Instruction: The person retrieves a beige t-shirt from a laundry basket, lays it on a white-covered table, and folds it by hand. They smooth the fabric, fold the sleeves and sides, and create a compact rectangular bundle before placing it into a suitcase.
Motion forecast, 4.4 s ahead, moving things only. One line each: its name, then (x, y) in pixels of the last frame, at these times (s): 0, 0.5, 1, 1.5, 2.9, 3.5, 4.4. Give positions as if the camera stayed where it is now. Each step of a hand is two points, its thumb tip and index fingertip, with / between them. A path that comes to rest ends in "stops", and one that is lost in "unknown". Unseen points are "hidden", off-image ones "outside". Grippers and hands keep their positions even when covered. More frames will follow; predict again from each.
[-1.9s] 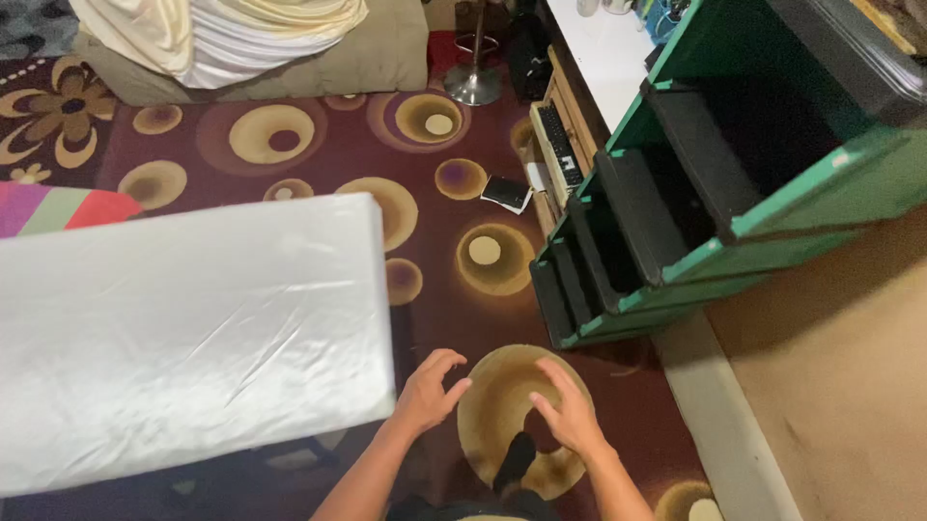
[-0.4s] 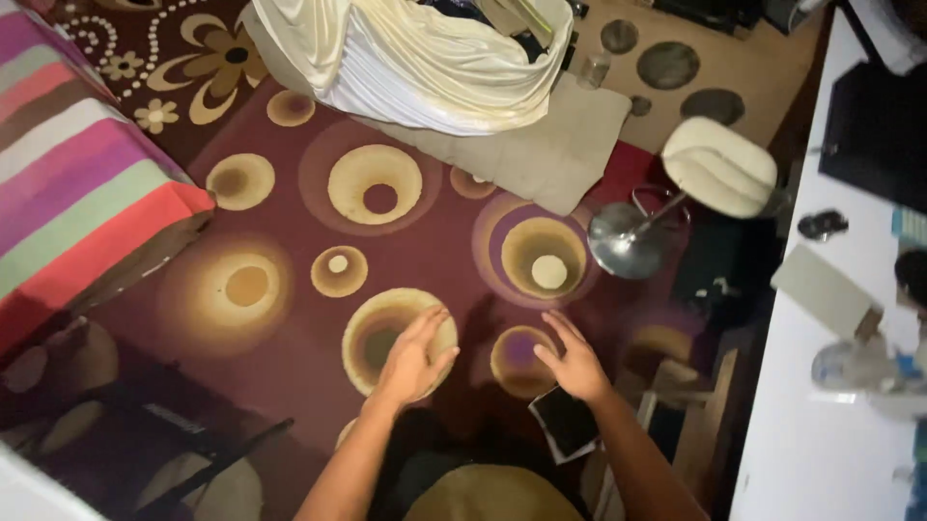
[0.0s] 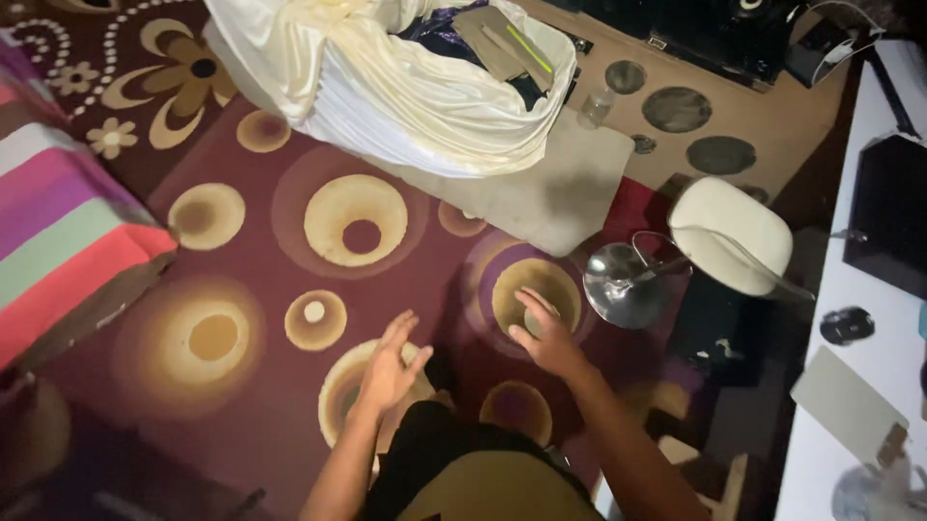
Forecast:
beige hooded jacket: (503, 45) (503, 45) (503, 45) (503, 45) (504, 67) (458, 194) outside
left hand: (426, 352)/(415, 319) (435, 216)/(428, 190) (453, 198)/(448, 164) (458, 153)/(445, 139) (469, 174)/(452, 165) (431, 256)/(423, 250) outside
right hand: (515, 330)/(520, 294) (499, 229)/(508, 201) (493, 179)/(501, 152) (500, 143)/(508, 115) (536, 87)/(521, 84) (463, 189)/(441, 197) outside

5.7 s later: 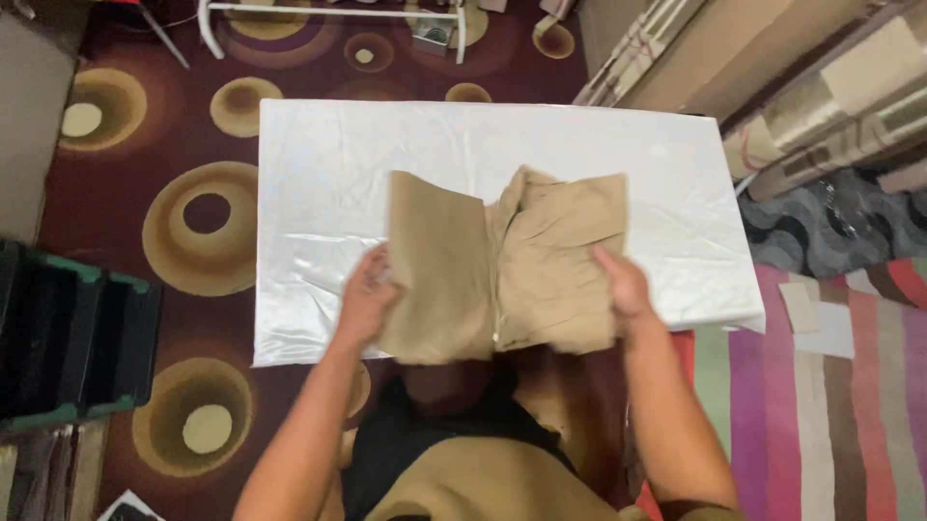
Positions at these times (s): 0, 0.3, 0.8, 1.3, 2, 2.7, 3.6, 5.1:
beige hooded jacket: (500, 268) (496, 242) (498, 230) (490, 236) (520, 242) (528, 237) (466, 239) (465, 227)
left hand: (397, 291)/(391, 245) (369, 274)/(360, 240) (389, 269)/(376, 245) (474, 290)/(455, 279) (483, 295)/(454, 275) (481, 284)/(463, 268) (283, 307)/(255, 282) (193, 274)/(185, 257)
right hand: (596, 248)/(570, 247) (592, 227)/(582, 221) (578, 241)/(604, 215) (549, 259)/(550, 244) (664, 269)/(675, 270) (561, 267)/(568, 249) (501, 270)/(510, 250) (664, 232)/(675, 213)

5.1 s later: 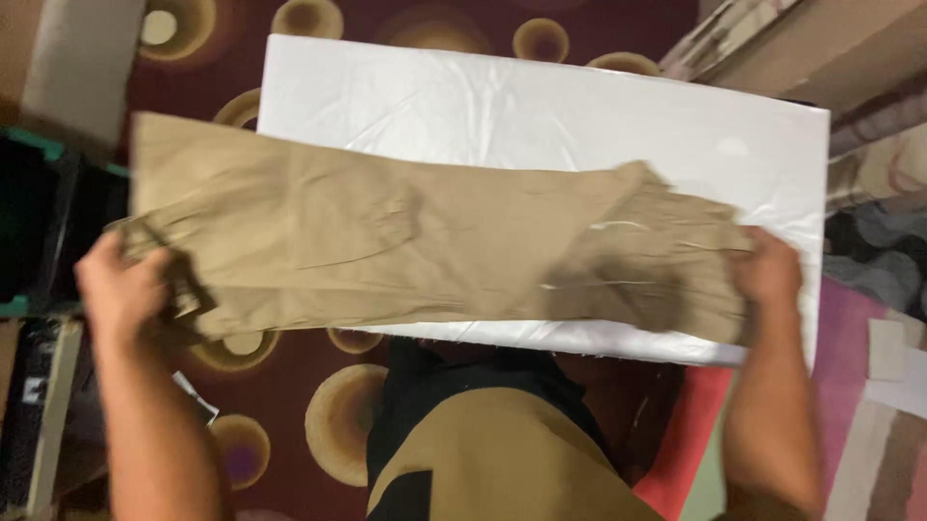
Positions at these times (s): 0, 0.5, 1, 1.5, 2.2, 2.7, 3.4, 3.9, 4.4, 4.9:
beige hooded jacket: (449, 243) (529, 252) (507, 257) (497, 258) (494, 246) (503, 188) (482, 192) stops
left hand: (165, 249)/(159, 228) (335, 245)/(319, 225) (446, 236)/(457, 206) (267, 237)/(253, 204) (319, 273)/(328, 243) (300, 72)/(297, 23) (443, 223)/(440, 157) (430, 236)/(425, 186) (408, 262)/(397, 201) (389, 258)/(365, 207)
right hand: (724, 251)/(745, 229) (695, 276)/(716, 251) (580, 297)/(594, 270) (600, 305)/(602, 275) (607, 168)/(610, 167) (610, 71)/(621, 59) (470, 207)/(468, 171) (524, 223)/(530, 182) (583, 229)/(600, 196) (553, 247)/(574, 211)

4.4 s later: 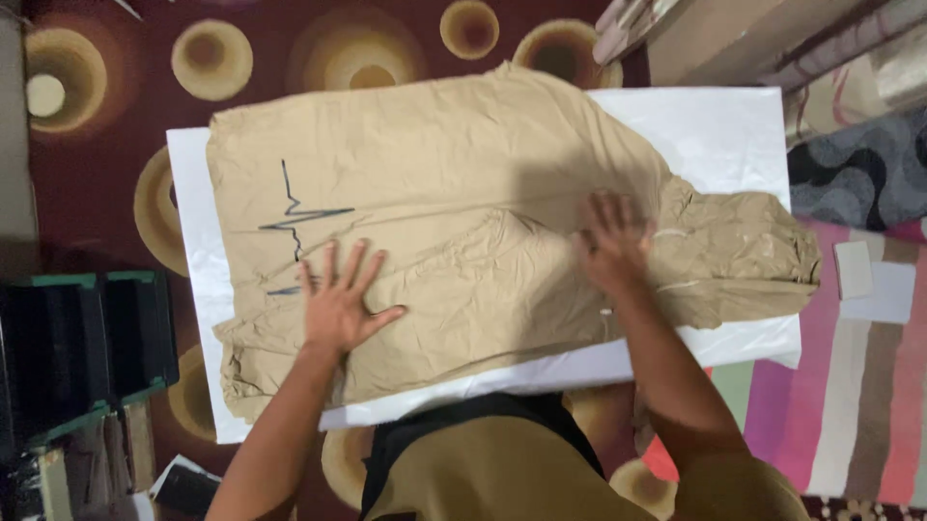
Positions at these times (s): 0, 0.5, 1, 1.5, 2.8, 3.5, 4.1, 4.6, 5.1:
beige hooded jacket: (478, 239) (478, 239) (482, 247) (520, 358) (517, 321) (506, 317) (576, 468) (722, 514) (552, 234)
left hand: (405, 312)/(379, 250) (384, 312)/(347, 265) (356, 326)/(332, 280) outside/(437, 513) outside (355, 505)/(353, 489) outside outside (251, 110)/(227, 92)
right hand: (576, 235)/(588, 197) (549, 263)/(565, 222) (607, 329)/(601, 324) (689, 431)/(688, 427) (629, 390)/(630, 375) (654, 393)/(663, 372) outside outside (752, 46)/outside

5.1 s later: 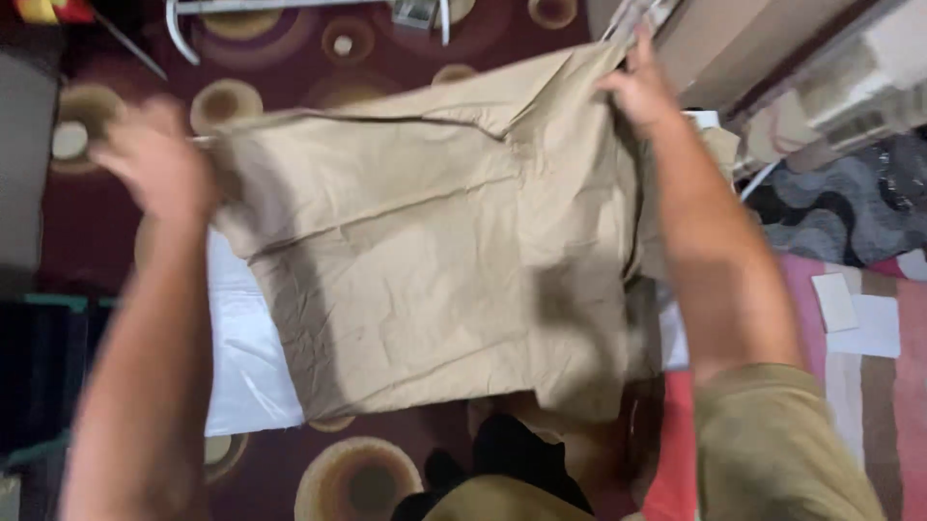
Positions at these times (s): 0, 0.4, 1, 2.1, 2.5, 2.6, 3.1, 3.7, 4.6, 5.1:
beige hooded jacket: (463, 239) (451, 202) (428, 226) (466, 167) (451, 201) (445, 211) (461, 252) (447, 261) (466, 255) (491, 265)
left hand: (203, 145)/(184, 132) (369, 229)/(342, 187) (382, 222)/(358, 186) (358, 231)/(346, 212) (216, 240)/(185, 232) (192, 246)/(176, 237) (224, 295)/(218, 277) (220, 278)/(213, 285) (217, 297)/(194, 305) (225, 294)/(188, 299)
right hand: (599, 83)/(643, 16) (544, 150)/(578, 92) (537, 179)/(553, 172) (662, 6)/outside (686, 99)/(681, 66) (684, 144)/(680, 114) (664, 238)/(689, 220) (603, 93)/(617, 97) (624, 155)/(612, 145) (669, 161)/(675, 157)

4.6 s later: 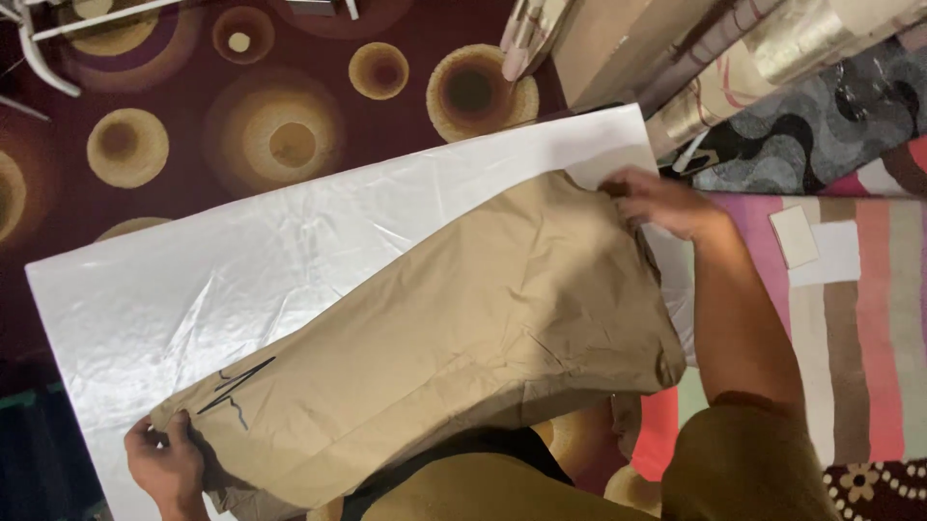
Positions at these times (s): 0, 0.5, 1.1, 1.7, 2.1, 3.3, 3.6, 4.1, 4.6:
beige hooded jacket: (449, 340) (489, 343) (481, 334) (421, 339) (417, 352) (415, 352) (390, 370) stops
left hand: (182, 415)/(159, 426) (193, 400)/(152, 416) (170, 393)/(162, 412) (153, 394)/(163, 402) (148, 393)/(156, 398) (157, 380)/(148, 397) (364, 344)/(343, 310) (226, 395)/(180, 374) (353, 437)/(338, 382)
right hand: (619, 208)/(603, 191) (671, 206)/(677, 197) (589, 208)/(600, 221) (573, 170)/(572, 170) (586, 176)/(596, 151) (574, 177)/(583, 163) (416, 312)/(403, 277) (477, 275)/(481, 221) (460, 314)/(460, 263)

